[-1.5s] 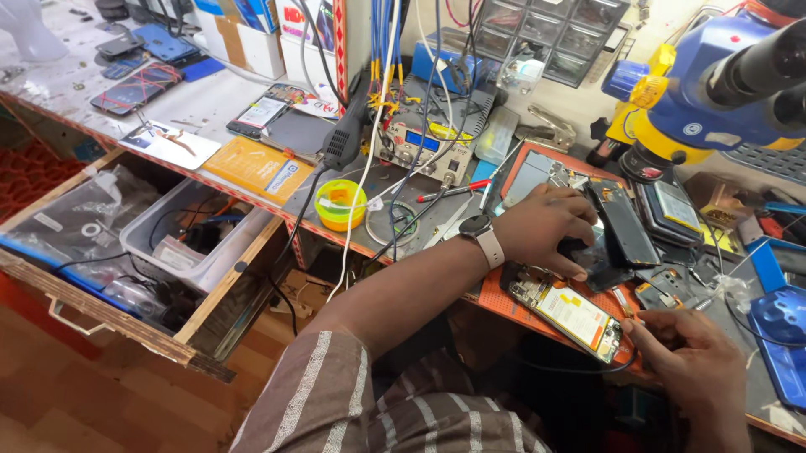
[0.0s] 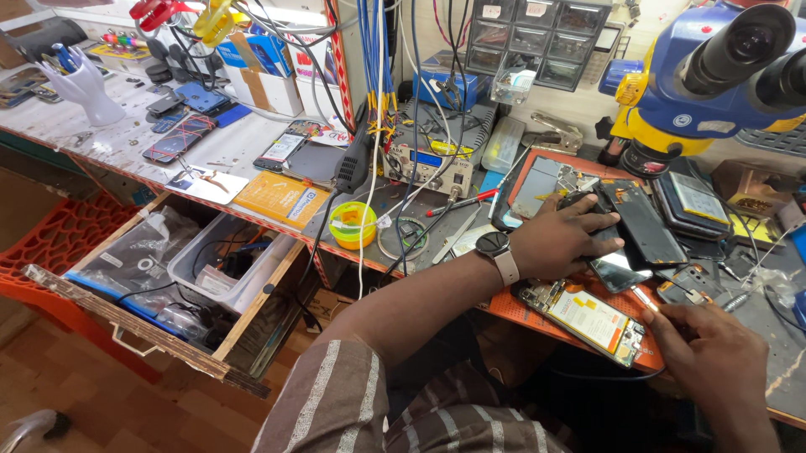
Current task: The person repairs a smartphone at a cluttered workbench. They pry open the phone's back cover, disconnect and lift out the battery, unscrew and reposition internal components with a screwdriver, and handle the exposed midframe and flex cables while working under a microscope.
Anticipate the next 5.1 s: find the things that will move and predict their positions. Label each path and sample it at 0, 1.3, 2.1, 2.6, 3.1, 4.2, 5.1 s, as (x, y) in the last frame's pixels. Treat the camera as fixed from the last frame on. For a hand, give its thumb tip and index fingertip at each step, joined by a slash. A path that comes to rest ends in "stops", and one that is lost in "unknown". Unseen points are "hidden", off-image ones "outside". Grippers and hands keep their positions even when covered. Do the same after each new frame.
black phone display panel with orange flex cable: (609, 255) (608, 259) (612, 246) (607, 229) stops
dark blue charging cable with metallic plug: (644, 299) (641, 299) (646, 286) (638, 288) (634, 289) (625, 281) (626, 280)
left hand: (591, 271)/(625, 246) (588, 270)/(626, 246) (589, 277)/(626, 255) (603, 275)/(623, 265) (604, 277)/(617, 269) (609, 280)/(612, 268) (600, 275)/(620, 262)
right hand: (649, 316)/(664, 312) (647, 317)/(660, 312) (656, 299)/(667, 301) (649, 304)/(661, 301) (645, 306)/(657, 298) (625, 285)/(635, 280) (624, 290)/(634, 283)

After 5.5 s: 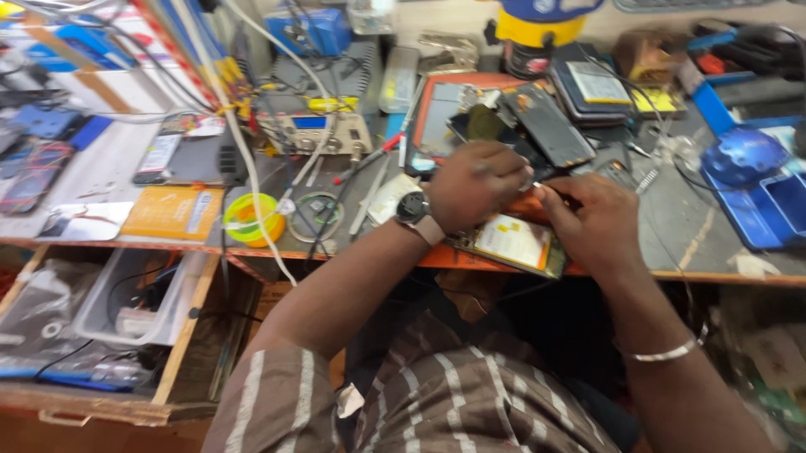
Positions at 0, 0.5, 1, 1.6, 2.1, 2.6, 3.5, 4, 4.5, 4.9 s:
left hand: (517, 194)/(529, 176) (518, 188)/(529, 168) (513, 189)/(526, 167) (515, 190)/(529, 169) (514, 188)/(525, 173) (500, 183)/(509, 161) (502, 187)/(516, 160) (504, 183)/(518, 158) (506, 184)/(517, 160) (498, 174)/(511, 150)

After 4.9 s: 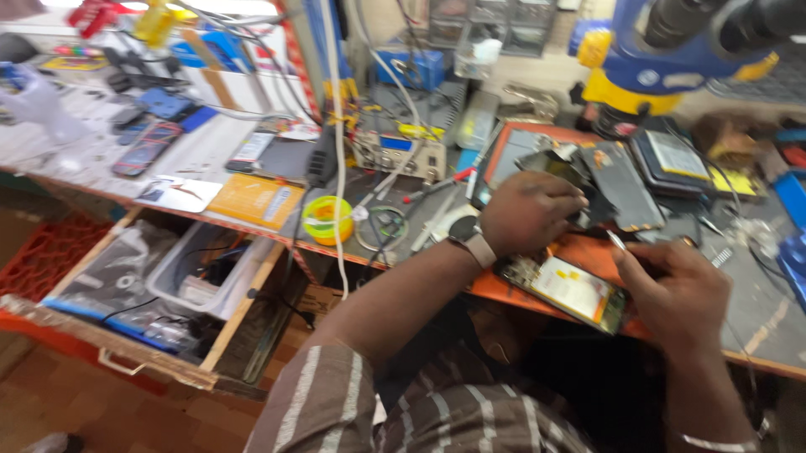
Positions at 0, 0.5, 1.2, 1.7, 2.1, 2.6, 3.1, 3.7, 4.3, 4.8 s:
left hand: (565, 225)/(583, 204) (567, 230)/(590, 213) (568, 238)/(601, 217) (576, 236)/(604, 220) (579, 237)/(604, 221) (577, 237)/(603, 219) (562, 221)/(562, 188) (550, 322)/(546, 258) (551, 321)/(545, 260) (546, 310)/(536, 258)

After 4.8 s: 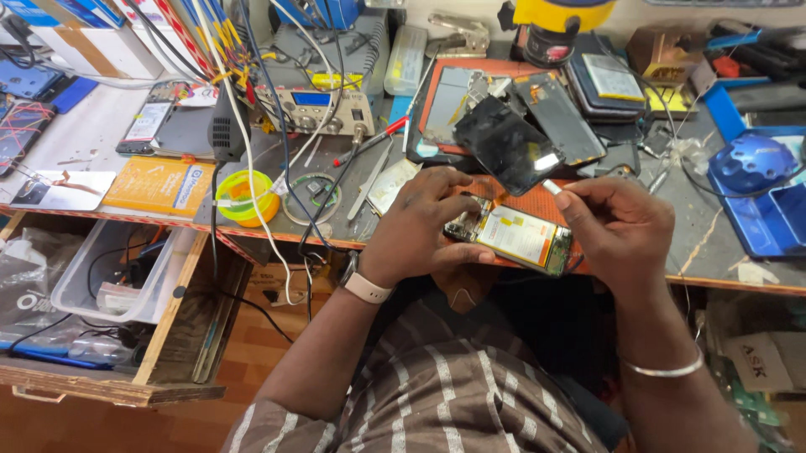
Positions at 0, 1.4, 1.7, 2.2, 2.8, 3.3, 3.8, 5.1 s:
opened phone body with white and orange battery: (510, 235) (452, 211) (452, 211) (452, 211) (452, 211) (452, 211) (447, 210) (443, 211)
black phone display panel with orange flex cable: (508, 145) (448, 154) (454, 176) (450, 176) (455, 157) stops
dark blue charging cable with metallic plug: (552, 187) (406, 190) (407, 204) (375, 186) (371, 158) (371, 148) (371, 146) hidden
left hand: (489, 262)/(476, 208) (429, 179)/(435, 147) (429, 197)/(442, 162) (422, 195)/(415, 158) (410, 181)/(387, 124) (405, 165)/(374, 120) (395, 163)/(373, 125) (423, 192)/(422, 185)
right hand: (562, 195)/(568, 190) (492, 222)/(516, 165) (486, 178)/(480, 152) (481, 174)/(481, 160) (482, 162)/(503, 125) (456, 203)/(465, 172) (459, 201)/(462, 187) (463, 201)/(467, 185)

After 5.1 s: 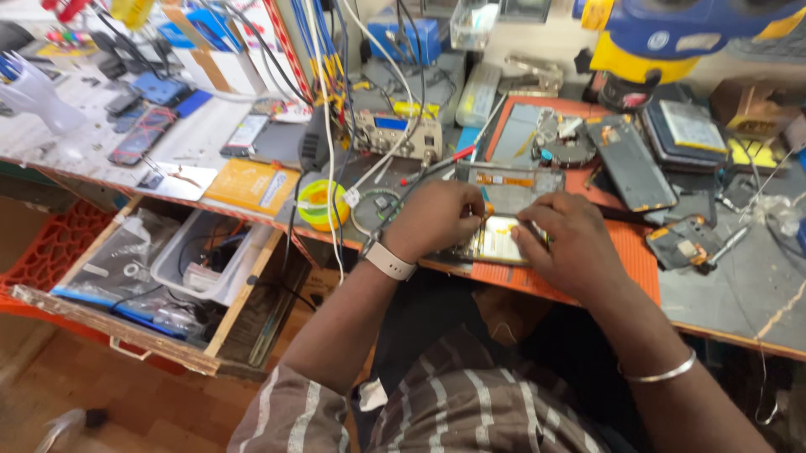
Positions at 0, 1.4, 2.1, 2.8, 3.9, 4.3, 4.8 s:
opened phone body with white and orange battery: (494, 242) (496, 242) (498, 242) (501, 242) (536, 205) (540, 225) (542, 228)
black phone display panel with orange flex cable: (510, 189) (510, 189) (516, 143) (495, 171) stops
left hand: (477, 221)/(477, 214) (464, 178)/(452, 161) (489, 114)/(482, 122) (487, 157)/(474, 131) (532, 209)/(496, 154) (537, 229)/(513, 163) (540, 233)/(517, 166)
right hand: (516, 234)/(522, 220) (519, 237)/(524, 220) (513, 242)/(525, 214) (502, 274)/(510, 216) (556, 215)/(558, 185) (576, 205)/(578, 192) (575, 203)/(580, 198)

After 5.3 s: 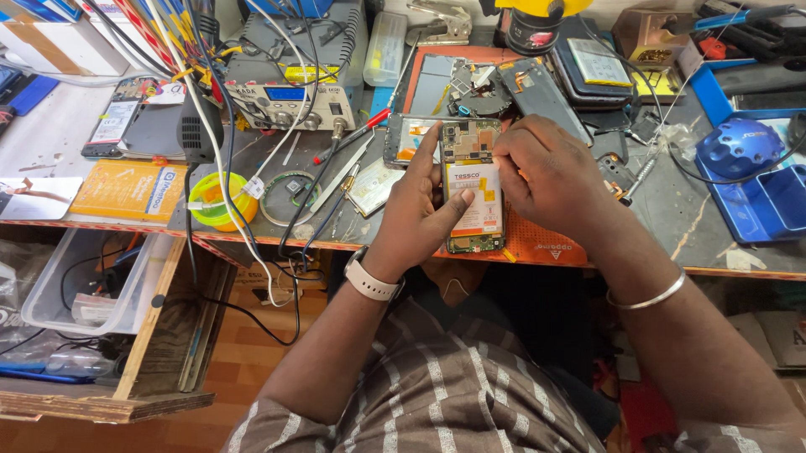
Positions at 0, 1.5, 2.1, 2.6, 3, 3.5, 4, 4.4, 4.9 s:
opened phone body with white and orange battery: (471, 186) (470, 188) (469, 188) (470, 190) (471, 189) (470, 192) (468, 189) (470, 192) (452, 166)
left hand: (470, 196)/(434, 123) (467, 196)/(429, 124) (466, 195)/(430, 125) (466, 197)/(429, 126) (465, 196)/(431, 126) (466, 200)/(427, 128) (464, 196)/(430, 128) (466, 203)/(430, 132) (449, 175)/(397, 116)
right hand: (499, 160)/(502, 152) (492, 152)/(488, 141) (491, 150)/(486, 142) (491, 153)/(485, 144) (495, 155)/(487, 142) (488, 158)/(483, 149) (495, 154)/(483, 146) (485, 156)/(478, 150) (499, 211)/(494, 163)

